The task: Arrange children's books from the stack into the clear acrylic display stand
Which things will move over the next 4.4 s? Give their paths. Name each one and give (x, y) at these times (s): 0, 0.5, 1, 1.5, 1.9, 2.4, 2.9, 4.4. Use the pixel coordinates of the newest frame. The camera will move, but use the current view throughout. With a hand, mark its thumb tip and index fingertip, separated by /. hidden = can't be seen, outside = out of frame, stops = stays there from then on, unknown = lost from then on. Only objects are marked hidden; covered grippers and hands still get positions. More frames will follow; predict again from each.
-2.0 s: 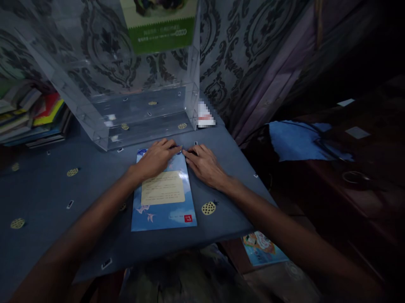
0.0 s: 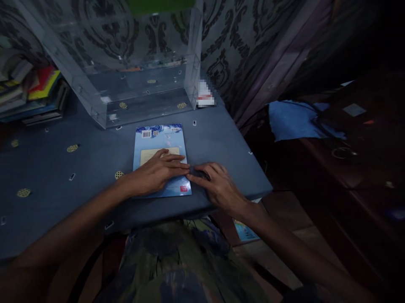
blue fairy-tale book: (161, 161) (160, 161) (160, 161) (159, 161) (158, 162) (160, 166) (165, 185) (147, 122)
left hand: (168, 173)/(191, 174) (169, 186)/(191, 189) (168, 198)/(190, 195) (165, 212)/(179, 198) (138, 217)/(153, 199) (141, 213)/(137, 189) (133, 218)/(142, 206) (132, 124)/(135, 134)
right hand: (204, 181)/(184, 176) (204, 192)/(185, 189) (205, 198)/(187, 196) (204, 201)/(185, 195) (194, 206)/(177, 197) (185, 208)/(179, 183) (205, 202)/(192, 194) (177, 127)/(172, 114)

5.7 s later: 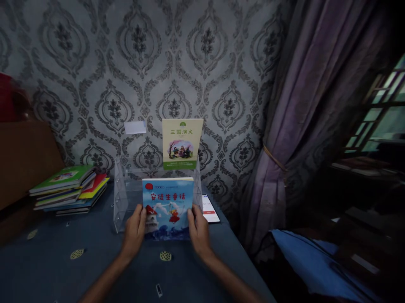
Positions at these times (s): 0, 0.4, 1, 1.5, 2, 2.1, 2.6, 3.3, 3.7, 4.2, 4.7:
blue fairy-tale book: (168, 209) (172, 193) (180, 179) (188, 151) (190, 127) (189, 126) (186, 130) (184, 123) (183, 124) (179, 125) (181, 131)
left hand: (146, 209)/(147, 216) (152, 194)/(153, 200) (157, 183)/(160, 188) (163, 154)/(161, 162) (162, 132)/(165, 133) (162, 131)/(166, 131) (161, 128)/(164, 128) (160, 117)/(165, 118) (162, 118)/(165, 120) (168, 128)/(163, 122) (171, 133)/(166, 128)
right hand: (188, 209)/(183, 209) (192, 191)/(188, 192) (202, 181)/(197, 179) (210, 156)/(205, 156) (212, 135)/(205, 134) (212, 134)/(204, 133) (207, 134)/(201, 136) (205, 126)/(199, 128) (203, 126)/(197, 129) (194, 130)/(194, 127) (195, 137)/(195, 135)

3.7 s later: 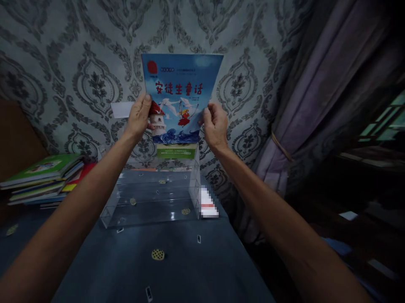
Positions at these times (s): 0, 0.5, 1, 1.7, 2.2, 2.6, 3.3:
blue fairy-tale book: (179, 102) (174, 104) (177, 112) (178, 125) (176, 127) stops
left hand: (151, 93)/(157, 97) (159, 108)/(154, 101) (163, 114)/(158, 108) (164, 124)/(157, 121) (160, 130)/(158, 130) stops
right hand: (206, 105)/(198, 109) (194, 111)/(194, 108) (194, 120)/(195, 118) (193, 133)/(197, 122) (194, 134)/(190, 132) (195, 132)/(191, 133) (197, 127)/(195, 136)

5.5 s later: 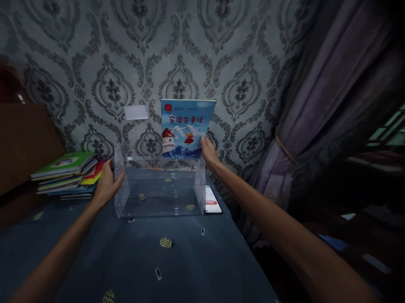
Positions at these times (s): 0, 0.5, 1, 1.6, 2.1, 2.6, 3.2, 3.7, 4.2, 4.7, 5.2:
bright green picture book: (66, 162) (66, 162) (66, 162) (65, 163) (66, 164) (65, 167) (62, 175) (60, 193) (63, 221) (67, 245) (83, 283)
left hand: (124, 172)/(115, 158) (122, 181)/(122, 169) (100, 172)/(103, 169) (87, 171)/(76, 166) (73, 173)/(73, 169) (67, 180)/(71, 168) (62, 189)/(71, 178) (61, 212)/(71, 198) (60, 246)/(76, 228) (64, 272)/(81, 250) outside/(103, 287)
right hand: (201, 136)/(195, 139) (201, 141)/(198, 139) (204, 153)/(204, 149) (176, 228)/(174, 213) (174, 232)/(170, 218) (174, 232)/(169, 223) (173, 231)/(167, 226) (172, 232)/(166, 227) (172, 232)/(166, 227) (171, 233)/(165, 229) (157, 257)/(151, 252)

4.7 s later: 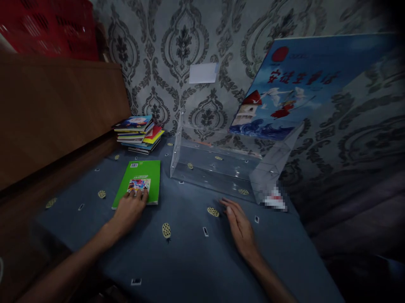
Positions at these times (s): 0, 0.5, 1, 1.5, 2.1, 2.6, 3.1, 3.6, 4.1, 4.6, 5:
bright green picture book: (139, 183) (149, 212) (174, 233) (186, 238) (187, 234) (187, 234) stops
left hand: (138, 200)/(146, 190) (151, 233)/(161, 221) (182, 276)/(188, 252) (188, 297)/(197, 264) (188, 205)/(192, 196) (188, 204)/(192, 196) (187, 203)/(186, 191) (187, 203)/(188, 192) (187, 202)/(190, 193) (202, 205)/(208, 200) (200, 207)/(216, 203)
right hand: (228, 208)/(217, 202) (210, 222)/(202, 215) (206, 225)/(197, 215) (205, 224)/(198, 216) (194, 217)/(195, 201) (204, 216)/(207, 202) (205, 215)/(207, 202) (205, 215)/(207, 202) (209, 213)/(208, 200) (221, 209)/(213, 197) (223, 209)/(215, 196)

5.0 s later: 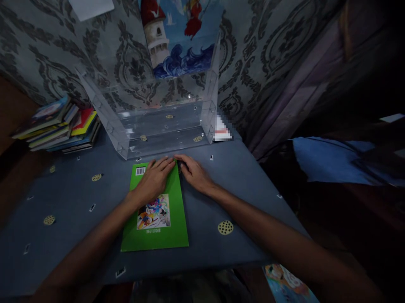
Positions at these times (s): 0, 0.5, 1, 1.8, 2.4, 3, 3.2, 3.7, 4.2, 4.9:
bright green picture book: (155, 205) (155, 205) (154, 205) (154, 205) (142, 213) (147, 212) (146, 213) stops
left hand: (162, 174)/(176, 163) (163, 175)/(179, 166) (165, 176)/(180, 170) (170, 176)/(169, 167) (180, 197)/(173, 183) (175, 189)/(173, 187) (174, 188)/(170, 185) (173, 188)/(170, 184) (175, 190)/(172, 187) (143, 199)/(144, 185)
right hand: (182, 165)/(172, 157) (181, 165)/(172, 158) (180, 165)/(171, 161) (182, 168)/(172, 156) (185, 173)/(176, 165) (190, 170)/(180, 161) (191, 170)/(180, 160) (193, 172)/(180, 161) (190, 175)/(176, 168) (173, 192)/(170, 187)

